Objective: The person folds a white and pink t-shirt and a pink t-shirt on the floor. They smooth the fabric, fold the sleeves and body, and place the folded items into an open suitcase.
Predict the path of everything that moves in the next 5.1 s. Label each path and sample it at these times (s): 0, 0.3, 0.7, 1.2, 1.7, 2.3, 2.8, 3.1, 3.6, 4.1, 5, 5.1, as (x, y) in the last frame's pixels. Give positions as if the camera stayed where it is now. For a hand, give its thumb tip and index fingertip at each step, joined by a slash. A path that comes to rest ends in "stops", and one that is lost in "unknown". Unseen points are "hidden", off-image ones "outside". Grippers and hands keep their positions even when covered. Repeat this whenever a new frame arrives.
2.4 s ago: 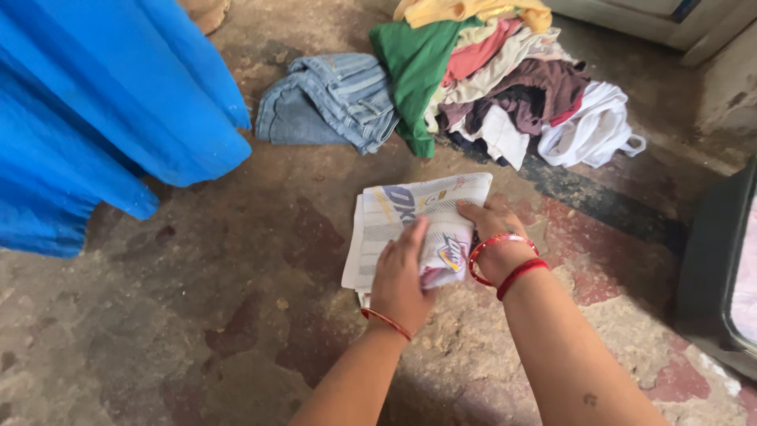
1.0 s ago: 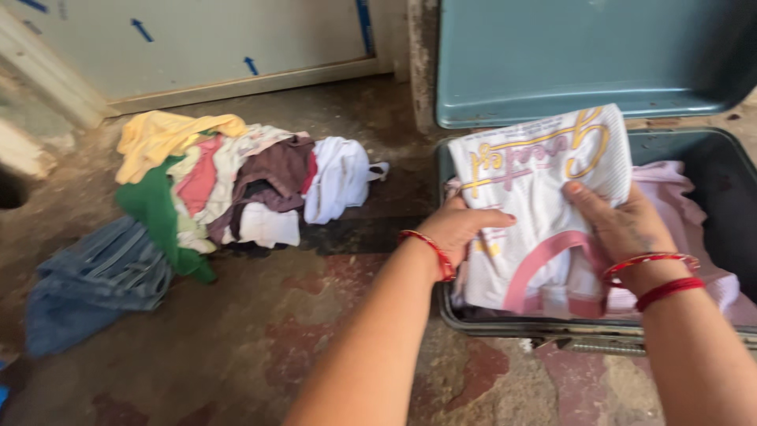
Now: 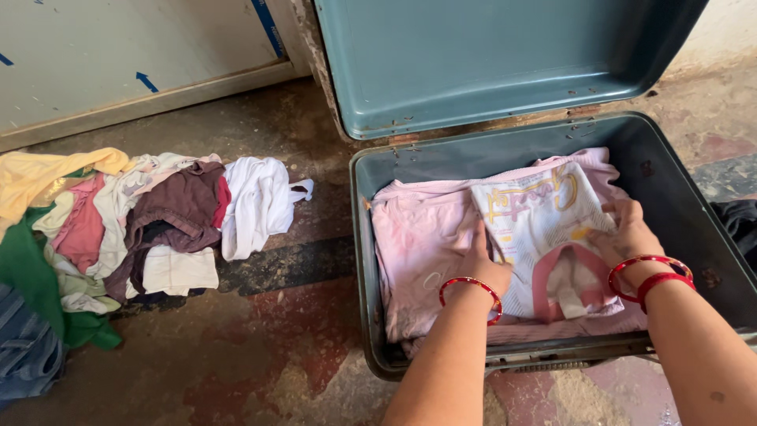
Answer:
white and pink printed t-shirt: (546, 240) (549, 241) (526, 244) stops
salmon pink t-shirt: (80, 222) (80, 222) (80, 222) (80, 222) (80, 222) (80, 222) (70, 231) (83, 228) (58, 256) outside outside outside
dark green garment: (30, 266) (30, 266) (30, 266) (30, 266) (30, 266) (30, 266) (12, 256) (15, 251) outside outside outside outside
left hand: (508, 265)/(476, 220) (513, 288)/(488, 221) (459, 226)/(451, 179) (232, 268)/(214, 227) (140, 298)/(123, 272) (88, 282)/(77, 252) (101, 297)/(56, 248) (106, 296)/(52, 248) (80, 290)/(44, 260) outside outside outside
right hand: (581, 238)/(610, 209) (584, 250)/(619, 206) (489, 212)/(499, 172) (318, 223)/(323, 192) (218, 292)/(218, 257) (116, 228)/(113, 212) (102, 234)/(98, 226) (105, 223)/(110, 219) (81, 251)/(94, 242) outside outside outside

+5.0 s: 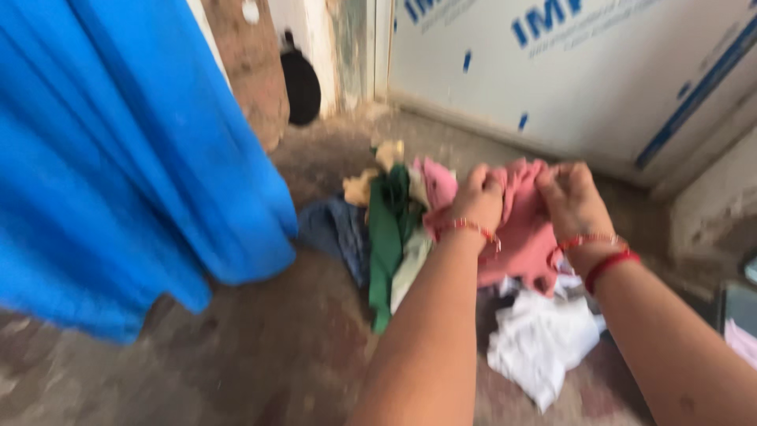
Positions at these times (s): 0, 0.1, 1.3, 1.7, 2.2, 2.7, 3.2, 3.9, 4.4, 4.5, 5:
salmon pink t-shirt: (520, 225) (516, 231) (517, 289) (616, 291) (628, 237) (590, 189) (678, 204) outside outside outside outside
left hand: (494, 170)/(488, 168) (484, 177)/(475, 173) (660, 235)/(615, 239) (651, 225)/(612, 229) (711, 204)/(630, 181) outside/(740, 111) outside outside unknown
right hand: (541, 174)/(547, 174) (529, 207)/(537, 190) (609, 259)/(641, 234) (609, 245)/(639, 223) (609, 211)/(648, 194) (672, 168)/(725, 143) outside outside outside outside outside

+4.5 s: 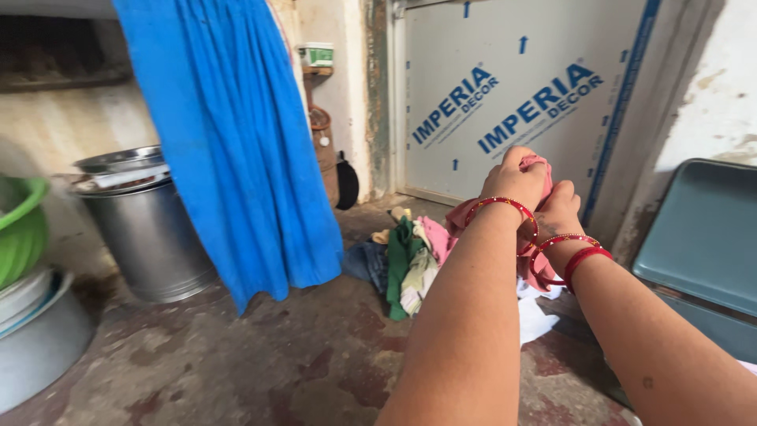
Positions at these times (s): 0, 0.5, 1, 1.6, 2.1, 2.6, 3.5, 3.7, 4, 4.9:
salmon pink t-shirt: (535, 219) (516, 240) (532, 261) (540, 298) (508, 305) (474, 347) (484, 318) (488, 317) (494, 325) (501, 352)
left hand: (539, 165)/(531, 159) (519, 182)/(512, 176) (523, 204)/(510, 205) (518, 229)/(508, 229) (499, 248)/(493, 249) (486, 359)/(490, 331) (459, 318)/(464, 296) (478, 303)/(476, 300) (489, 303)/(485, 301) (481, 296)/(478, 291)
right hand: (499, 217)/(551, 195) (504, 241)/(520, 213) (519, 259)/(526, 240) (533, 279)/(545, 257) (509, 286)/(515, 275) (494, 373)/(503, 357) (499, 317)/(505, 301) (495, 306)/(499, 291) (500, 301)/(502, 286) (496, 323)/(495, 321)

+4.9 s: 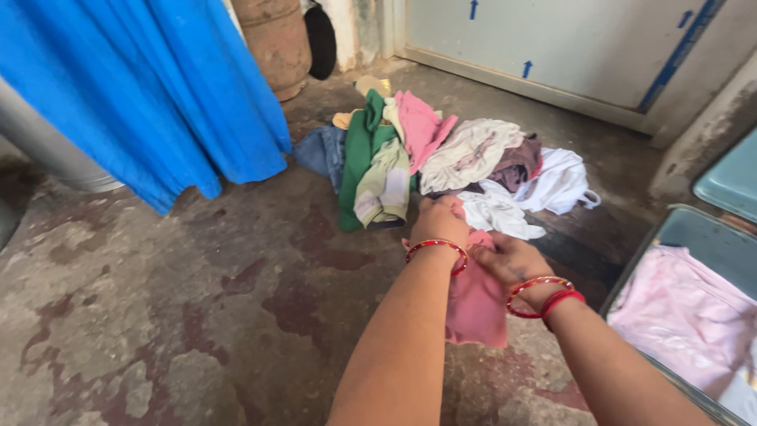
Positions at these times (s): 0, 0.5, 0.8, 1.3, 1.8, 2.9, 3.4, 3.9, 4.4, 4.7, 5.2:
salmon pink t-shirt: (475, 290) (489, 244) (519, 176) (452, 201) (460, 192) (396, 186) (414, 257) (405, 254) (421, 314) (429, 311) (443, 301)
left hand: (461, 214)/(460, 205) (441, 159)/(434, 152) (454, 60)/(442, 60) (454, 92)/(454, 99) (359, 71)/(363, 71) (317, 97)/(317, 98) (335, 254)/(322, 235) (317, 291)/(295, 265) (346, 265)/(348, 254) (332, 241)/(326, 237) (346, 205)/(345, 204)
right hand: (476, 252)/(480, 246) (527, 201)/(544, 201) (562, 128)/(613, 101) (430, 202)/(456, 194) (533, 224)/(541, 222) (389, 166)/(378, 177) (511, 303)/(524, 306) (512, 312)/(536, 280) (554, 385)/(563, 387) (531, 269)/(541, 266) (565, 247)/(585, 245)

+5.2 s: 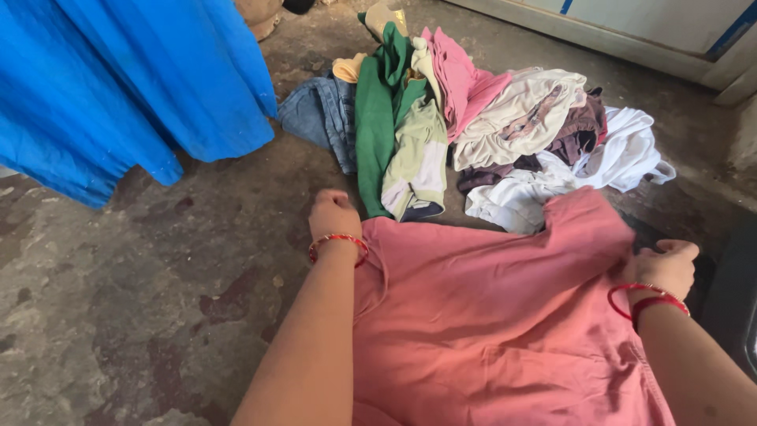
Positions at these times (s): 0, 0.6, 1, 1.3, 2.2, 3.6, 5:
salmon pink t-shirt: (485, 325) (469, 321) (470, 315) (465, 313) (455, 308) (465, 316) (452, 320)
left hand: (351, 203)/(348, 201) (364, 227)/(353, 204) (495, 327)/(432, 256) (491, 340)/(434, 257) (473, 329)/(450, 251) (483, 307)/(460, 255) (361, 288)/(361, 275)
right hand: (632, 249)/(655, 246) (527, 282)/(539, 243) (503, 285)/(528, 249) (499, 305)/(521, 250) (493, 310)/(509, 243) (499, 380)/(474, 289) (490, 390)/(467, 296)

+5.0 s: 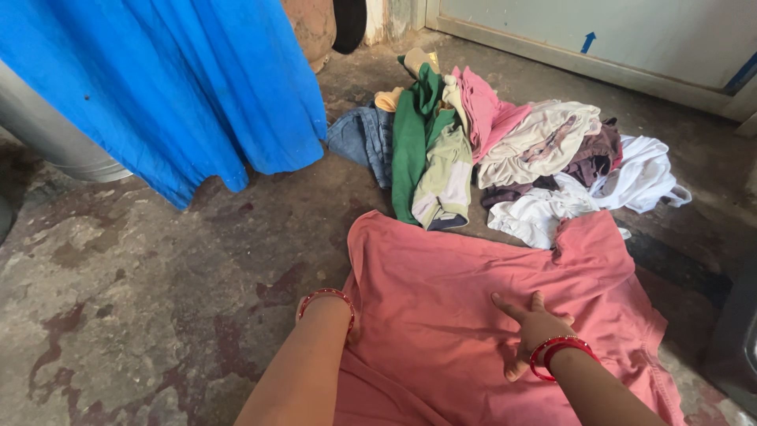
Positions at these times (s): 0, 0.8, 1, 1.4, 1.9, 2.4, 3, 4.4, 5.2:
salmon pink t-shirt: (479, 325) (473, 327) (487, 315) (487, 315) (487, 315) (499, 300) (483, 294) (487, 298) (481, 311)
dark green garment: (415, 133) (415, 133) (415, 133) (415, 133) (436, 117) (434, 124) stops
pale green and lilac garment: (445, 178) (445, 178) (445, 178) (445, 178) (478, 146) (473, 159) stops
small white garment: (539, 213) (539, 213) (539, 213) (539, 213) (545, 188) (561, 188) stops
left hand: (396, 285)/(397, 275) (301, 336)/(296, 334) (324, 289)/(323, 283) (407, 229)/(410, 210) (462, 195)/(454, 169) (407, 222)/(407, 206) (406, 220)/(393, 195) (354, 377)/(357, 362) (380, 370)/(385, 360)
right hand: (515, 383)/(494, 297) (519, 377)/(500, 301) (535, 322)/(531, 290) (563, 238)/(561, 234) (536, 220)/(539, 206) (596, 216)/(628, 198) (548, 235)/(558, 215) (611, 424)/(591, 413) (610, 392)/(609, 367)

